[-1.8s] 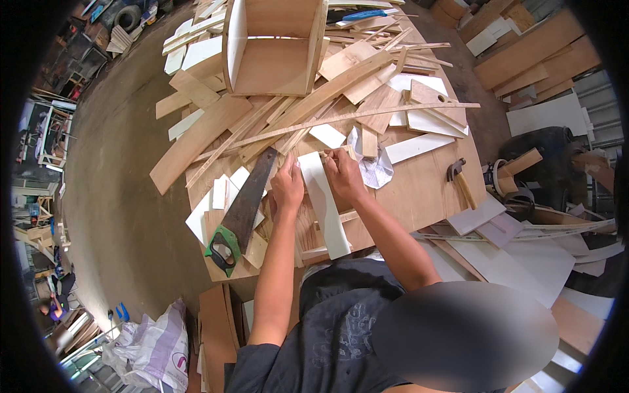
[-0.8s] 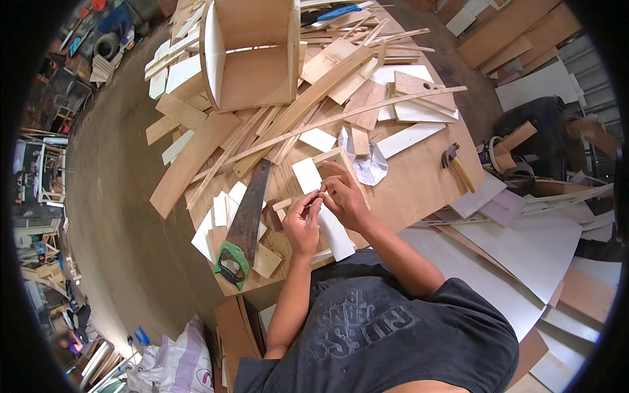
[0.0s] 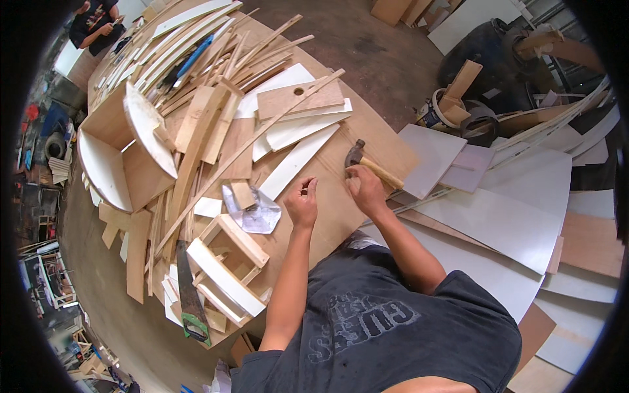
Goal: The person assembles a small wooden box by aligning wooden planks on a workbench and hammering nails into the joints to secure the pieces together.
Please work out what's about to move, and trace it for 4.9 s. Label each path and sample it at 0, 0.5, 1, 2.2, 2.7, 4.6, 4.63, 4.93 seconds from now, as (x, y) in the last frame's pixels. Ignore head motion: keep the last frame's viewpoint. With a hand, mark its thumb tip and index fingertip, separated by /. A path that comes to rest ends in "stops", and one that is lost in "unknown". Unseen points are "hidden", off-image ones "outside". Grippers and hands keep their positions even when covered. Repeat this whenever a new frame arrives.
claw hammer with wooden handle: (365, 162) (362, 165) (294, 217) (320, 198) (322, 195) (320, 195) (320, 196) (304, 205)
small metal nail: (312, 181) (320, 175) (226, 256) hidden hidden hidden hidden hidden
small metal nail: hidden hidden hidden hidden hidden (270, 226) (268, 228) (225, 252)
left hand: (314, 179)/(312, 177) (323, 174)/(321, 173) (228, 256)/(226, 255) (271, 221)/(264, 213) (272, 224)/(260, 211) (272, 230)/(268, 225) (270, 233)/(266, 229) (226, 253)/(222, 251)
right hand: (348, 182)/(349, 170) (364, 171)/(366, 161) (297, 227)/(301, 221) (309, 203)/(304, 194) (265, 210)/(264, 206) (330, 201)/(326, 191) (329, 202)/(326, 192) (308, 214)/(311, 205)

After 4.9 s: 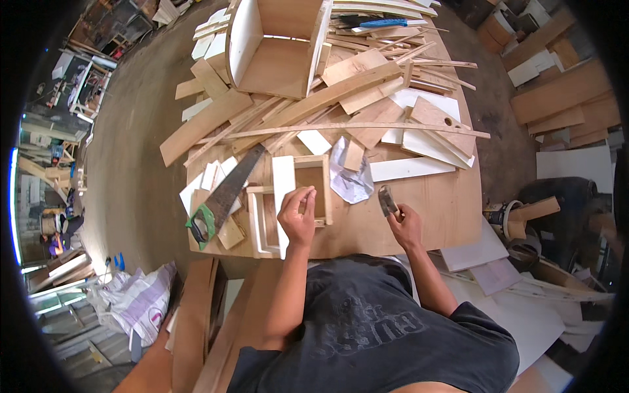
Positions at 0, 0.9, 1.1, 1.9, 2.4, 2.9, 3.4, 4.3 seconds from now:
claw hammer with wooden handle: (390, 205) (336, 197) (335, 192) (319, 188) (319, 194) (314, 183) (303, 168) (305, 168)
long white plank: (284, 192) (284, 192) (284, 192) (286, 203) (285, 207) (281, 204) stops
small metal nail: (313, 190) (290, 162) stops
left hand: (314, 191)/(312, 188) (291, 163)/(289, 160) stops
right hand: (389, 215)/(394, 210) (324, 206)/(330, 208) (324, 199)/(329, 206) (296, 200)/(313, 191) (294, 207)/(310, 202) (299, 190)/(310, 185) (289, 178)/(302, 167) (294, 181)/(307, 172)

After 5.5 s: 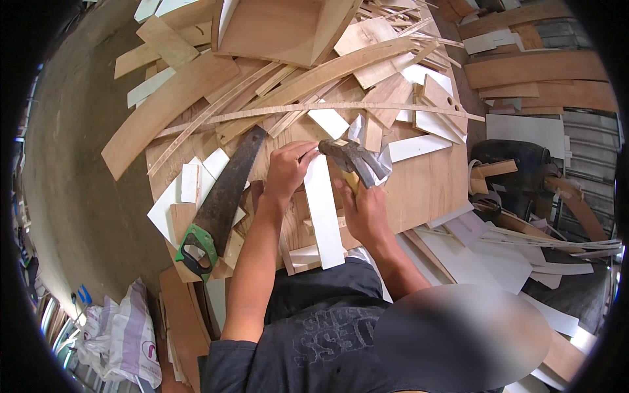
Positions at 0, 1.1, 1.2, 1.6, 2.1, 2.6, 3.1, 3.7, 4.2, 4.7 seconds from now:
claw hammer with wooden handle: (352, 168) (352, 172) (347, 166) (342, 168) (340, 170) (345, 175) (353, 172) (355, 176) (342, 171) (352, 181)
left hand: (316, 151)/(316, 144) (317, 151)/(317, 144) (318, 154)/(318, 145) (318, 154)/(318, 145) (316, 152)/(318, 145) (317, 153)/(318, 145) (318, 153)/(316, 143) (336, 194)/(303, 167) stops
right hand: (336, 180)/(345, 170) (335, 185)/(343, 166) (336, 184)/(343, 168) (335, 186)/(340, 173) (333, 187)/(338, 177) (331, 186)/(341, 171) (338, 183)/(347, 171) (341, 194)/(348, 174) (333, 190)/(341, 173) (338, 195)/(340, 179)

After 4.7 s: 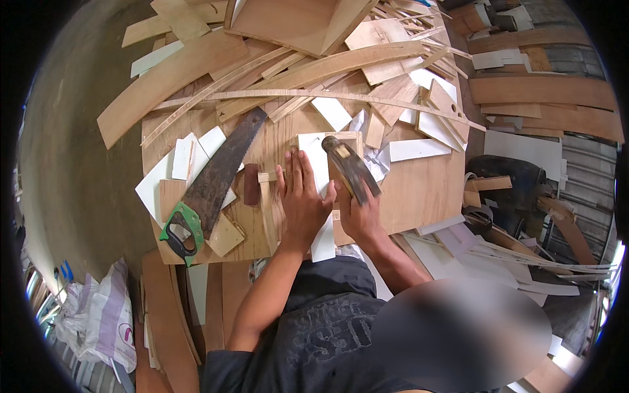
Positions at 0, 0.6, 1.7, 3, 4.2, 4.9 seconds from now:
claw hammer with wooden handle: (351, 173) (341, 170) (350, 168) (343, 151) (336, 160) (344, 155)
right hand: (336, 185)/(340, 169) (333, 178)/(340, 162) (337, 180)/(344, 163) (336, 173)/(344, 159) (335, 183)/(341, 163) (341, 177)/(346, 153)

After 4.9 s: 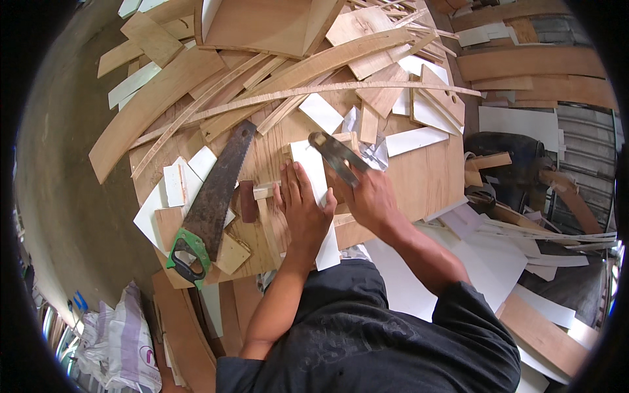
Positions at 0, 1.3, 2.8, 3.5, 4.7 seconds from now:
claw hammer with wooden handle: (339, 161) (346, 154) (341, 156) (335, 154) (407, 196)
left hand: (329, 192)/(297, 163) (328, 191)/(297, 162) (330, 192)/(298, 163) (331, 193)/(298, 164) (382, 206)/(383, 180)
right hand: (339, 184)/(341, 159) (339, 171)/(348, 159) (336, 173)/(343, 160) (332, 172)/(343, 151) (391, 202)/(398, 192)

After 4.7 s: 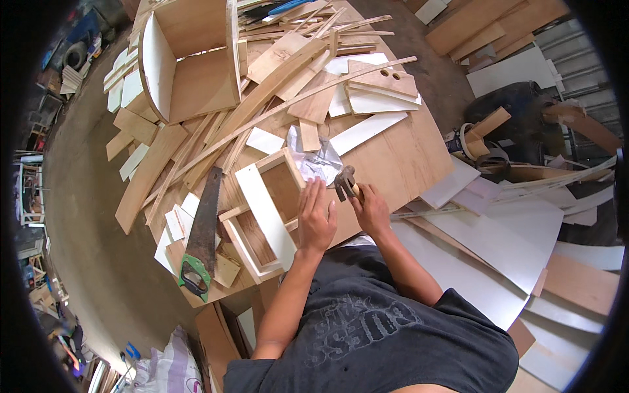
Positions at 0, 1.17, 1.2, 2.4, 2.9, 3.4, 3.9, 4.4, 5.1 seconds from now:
claw hammer with wooden handle: (350, 187) (379, 164) (379, 164) (379, 164) (379, 164) (371, 173) (340, 181) (305, 191) (281, 183)
small metal nail: hidden (320, 164) (319, 165) (341, 181) (337, 188) (346, 188) (278, 205) (243, 177) (246, 174)
left hand: (331, 202)/(323, 179) (333, 196)/(330, 184) (334, 195)/(330, 184) (341, 201)/(332, 189) (327, 191)/(331, 186) (343, 189)/(346, 188) (276, 207)/(273, 204) (241, 178)/(239, 175) (245, 178)/(242, 173)
right hand: (352, 198)/(357, 186) (325, 167)/(323, 163) (324, 167)/(322, 164) (347, 183)/(344, 180) (360, 180)/(360, 174) (377, 182)/(377, 168) (345, 195)/(346, 188) (302, 209)/(305, 207) (277, 199)/(280, 201)

